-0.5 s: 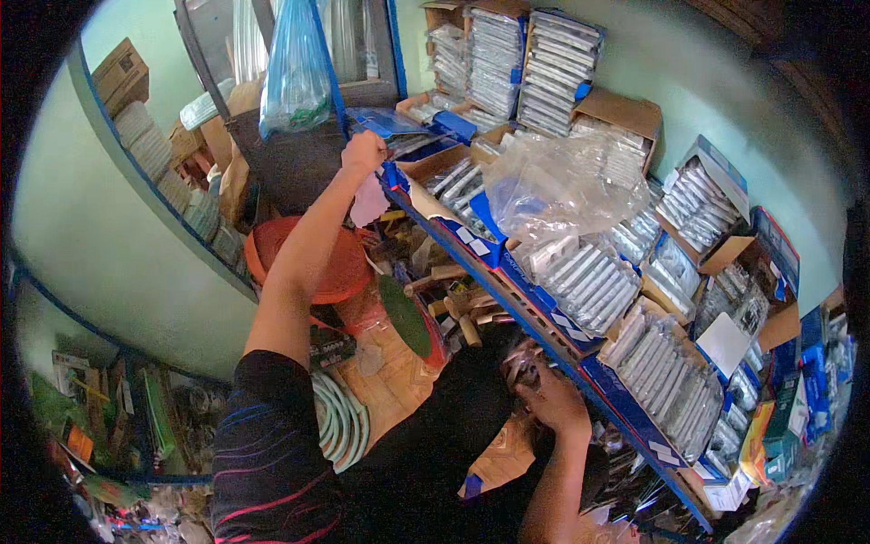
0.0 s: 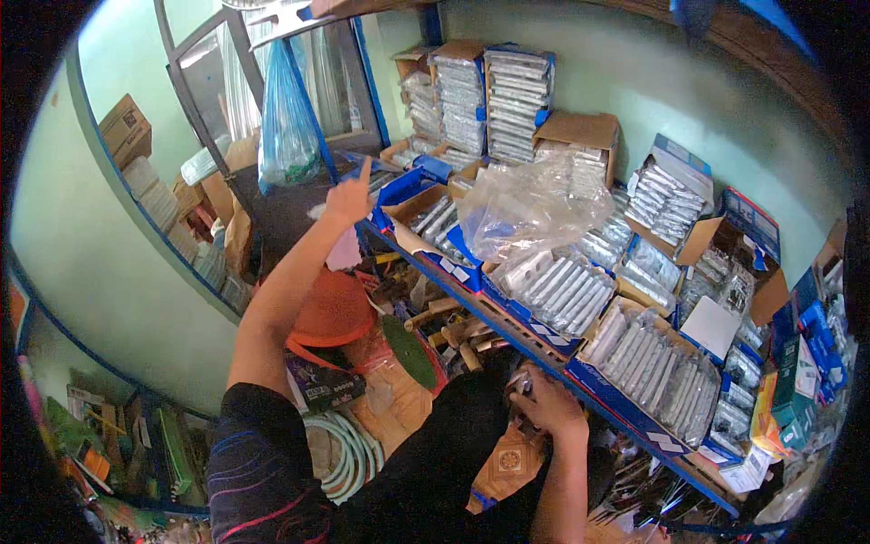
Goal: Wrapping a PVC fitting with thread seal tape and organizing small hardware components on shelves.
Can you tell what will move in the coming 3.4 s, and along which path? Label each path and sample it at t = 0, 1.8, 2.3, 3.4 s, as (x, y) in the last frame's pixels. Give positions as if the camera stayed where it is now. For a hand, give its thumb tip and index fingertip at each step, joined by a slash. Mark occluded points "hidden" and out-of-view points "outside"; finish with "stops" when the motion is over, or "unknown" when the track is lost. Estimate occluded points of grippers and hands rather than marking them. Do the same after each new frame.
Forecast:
small plastic-wrapped metal hardware pieces: (521, 388) (536, 390) (524, 384) (555, 378)
left hand: (365, 203)/(362, 178) (522, 169)/(518, 163) (579, 152)/(562, 165) (526, 136)/(531, 151)
right hand: (514, 397)/(531, 361) (526, 366)/(540, 378) (520, 376)/(536, 376) (547, 376)/(563, 361)

